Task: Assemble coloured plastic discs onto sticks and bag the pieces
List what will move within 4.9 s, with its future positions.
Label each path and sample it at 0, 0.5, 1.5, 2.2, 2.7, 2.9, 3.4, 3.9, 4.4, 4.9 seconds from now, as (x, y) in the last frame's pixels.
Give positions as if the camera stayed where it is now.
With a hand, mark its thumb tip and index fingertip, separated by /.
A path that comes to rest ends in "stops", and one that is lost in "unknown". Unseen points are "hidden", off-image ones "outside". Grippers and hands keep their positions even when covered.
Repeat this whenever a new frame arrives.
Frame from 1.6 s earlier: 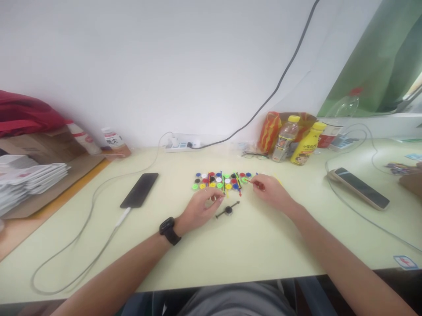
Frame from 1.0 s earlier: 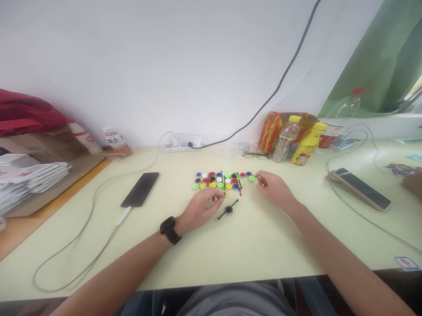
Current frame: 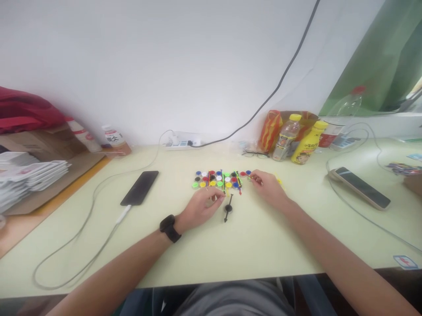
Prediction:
black arrow spinner with disc: (229, 208) (228, 209) (226, 198) (262, 166) (271, 169) (271, 174) stops
red plastic disc: (243, 174) (248, 183) (242, 210) (242, 210) (235, 213) (232, 214) (230, 213) stops
red arrow stick: (251, 177) (260, 179) (243, 182) hidden hidden hidden (250, 176) (230, 204) (228, 203) (231, 205)
left hand: (223, 198)/(224, 200) (230, 218)/(233, 204) (226, 207)/(233, 203) (235, 219)/(243, 199) (236, 224)/(243, 221) (233, 218)/(239, 217) (228, 210)/(225, 203) (224, 211)/(226, 210) (222, 209)/(230, 208) (222, 219)/(227, 216)
right hand: (253, 180)/(250, 180) (259, 182)/(258, 186) (244, 188)/(238, 186) (268, 165)/(267, 172) (274, 169)/(275, 175) (275, 168)/(277, 174) (253, 175)/(255, 182) (232, 207)/(233, 206) stops

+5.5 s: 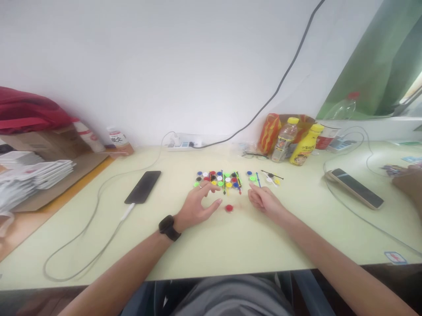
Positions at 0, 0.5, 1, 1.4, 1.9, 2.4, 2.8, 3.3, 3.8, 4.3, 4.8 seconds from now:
left hand: (219, 200)/(220, 192) (215, 196)/(215, 197) (215, 197)/(215, 198) (215, 197)/(215, 198) (215, 198)/(215, 199) (216, 198)/(215, 200) (216, 198)/(216, 201) (216, 199)/(216, 201) (216, 200)/(216, 202) (217, 199)/(217, 201) (218, 202)/(221, 196)
right hand: (249, 183)/(262, 203) (244, 190)/(254, 202) (260, 189)/(256, 185) (259, 187)/(258, 188) (263, 175)/(262, 179) (267, 172)/(265, 176) (270, 169)/(271, 176) (271, 170)/(273, 176) (267, 171)/(272, 180) (268, 170)/(272, 179) (267, 171)/(265, 178)

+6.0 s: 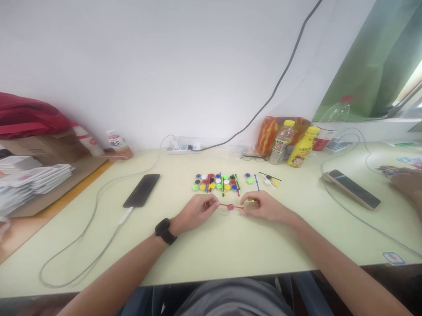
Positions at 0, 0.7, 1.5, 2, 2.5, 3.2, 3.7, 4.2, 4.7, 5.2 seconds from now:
red plastic disc: (231, 207) (248, 174) (269, 177) stops
red arrow stick: (231, 206) (248, 174) (270, 177) stops
green plastic disc: (249, 180) (249, 180) (249, 180) (249, 180) (249, 180) (249, 180) (250, 184) (234, 208) stops
green arrow stick: (252, 200) (267, 178) (283, 179) (286, 173) (288, 167) (259, 179) (258, 182) (242, 202) (234, 205) (231, 208)
left hand: (219, 204)/(217, 210) (218, 198)/(219, 204) (219, 202)/(217, 210) (219, 203)/(216, 211) (219, 204)/(216, 211) (219, 204)/(216, 212) (219, 204)/(216, 212) (220, 204)/(218, 212) (225, 212)/(223, 209) (223, 212)/(221, 215)
right hand: (243, 214)/(242, 209) (257, 182)/(257, 183) (281, 177)/(282, 182) (281, 178)/(281, 183) (287, 169)/(285, 171) (264, 181)/(259, 181) (263, 183)/(259, 184) (248, 200)/(243, 204) (238, 204)/(238, 204) (235, 208)/(237, 209)

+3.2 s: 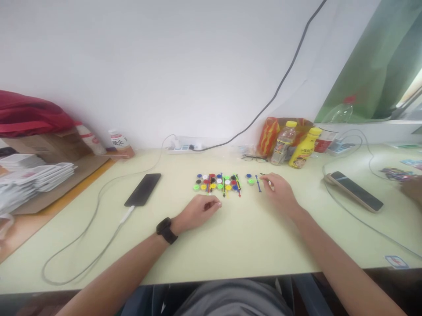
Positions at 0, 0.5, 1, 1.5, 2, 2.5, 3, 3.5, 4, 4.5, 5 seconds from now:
green plastic disc: (251, 182) (251, 185) (234, 208) (232, 209) (233, 209) (229, 211) stops
green arrow stick: (260, 179) (259, 182) (243, 202) (235, 205) (232, 208) (225, 210) stops
left hand: (220, 204)/(216, 212) (220, 204)/(217, 212) (221, 204)/(219, 212) (225, 212)/(224, 209) (224, 212)/(222, 215) (225, 214)/(231, 210) (228, 217)/(230, 215) (229, 219)/(229, 216) (219, 197)/(223, 195) stops
right hand: (265, 182)/(260, 181) (265, 184)/(260, 185) (249, 200)/(244, 204) (239, 204)/(239, 204) (236, 208)/(238, 209) (230, 211)/(232, 211) (234, 210)/(234, 213) (235, 211)/(234, 213) (248, 186)/(259, 207) (248, 189)/(261, 212) (248, 196)/(246, 198)

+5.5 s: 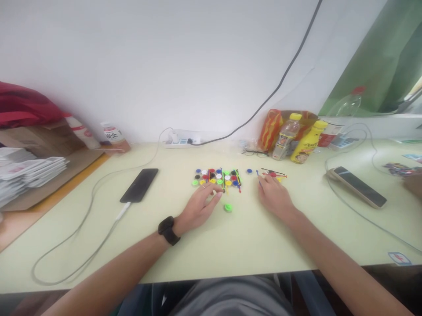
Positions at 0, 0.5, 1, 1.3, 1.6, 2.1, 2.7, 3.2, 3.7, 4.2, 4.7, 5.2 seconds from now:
green plastic disc: (228, 207) (228, 207) (228, 207) (228, 207) (228, 207) (228, 207) (228, 207) (228, 207) (228, 207) (234, 218) stops
green arrow stick: (228, 206) (228, 206) (228, 206) (228, 206) (228, 206) (228, 206) (228, 206) (228, 206) (228, 206) (232, 216) (233, 217) (230, 214)
blue plastic disc: (249, 171) (249, 171) (249, 171) (249, 171) (249, 171) (249, 171) (249, 171) (249, 171) (251, 178) (246, 200) (238, 204) (237, 203)
blue arrow stick: (258, 177) (256, 188) (251, 188) (262, 180) (267, 178) (269, 177) (260, 174) (257, 176) (259, 180) (254, 196) (237, 204) (201, 256)
left hand: (221, 194)/(224, 195) (221, 194)/(224, 195) (220, 194)/(223, 198) (220, 193)/(223, 198) (221, 194)/(222, 199) (221, 195)/(221, 202) (220, 195)/(221, 202) (221, 195)/(221, 202) (220, 195)/(221, 201) (232, 230)/(240, 212) (220, 198)/(229, 195) (224, 201)/(231, 196)
right hand: (261, 187)/(258, 180) (260, 188)/(256, 187) (256, 187)/(254, 190) (260, 177)/(259, 182) (263, 172)/(265, 182) (265, 173)/(266, 178) (262, 181)/(257, 178) (263, 185)/(253, 182) (269, 183)/(263, 186) (263, 191)/(263, 199) (245, 196)/(249, 203) (236, 225)/(238, 221)

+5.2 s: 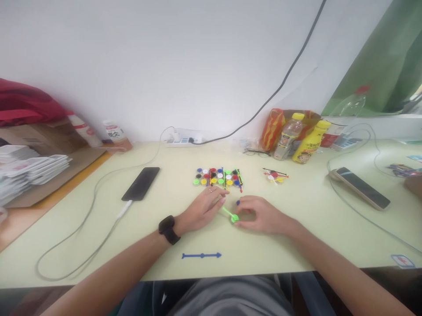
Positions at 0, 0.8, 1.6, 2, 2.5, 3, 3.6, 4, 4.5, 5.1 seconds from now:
green plastic disc: (235, 219) hidden (269, 189) stops
green arrow stick: (231, 214) (267, 192) (269, 188) stops
blue plastic disc: (238, 203) (237, 208) (226, 208) stops
blue arrow stick: (202, 255) (202, 255) (202, 255) (202, 253) (217, 241) (220, 226) (233, 216) (229, 208) stops
left hand: (225, 201)/(232, 196) (233, 219)/(244, 207) (226, 200)/(229, 199) (225, 199)/(228, 201) (226, 199)/(228, 202) (224, 196)/(224, 200) (224, 197)/(225, 203) (229, 209)/(229, 207) (227, 207)/(228, 206) (223, 208)/(229, 209)
right hand: (237, 224)/(239, 221) (255, 190)/(260, 194) (222, 269)/(210, 264) (223, 258)/(213, 249) (228, 236)/(230, 238) (233, 223)/(234, 228) (237, 217)/(236, 216) (235, 210)/(232, 213) (234, 205)/(234, 207) (235, 204)/(236, 207)

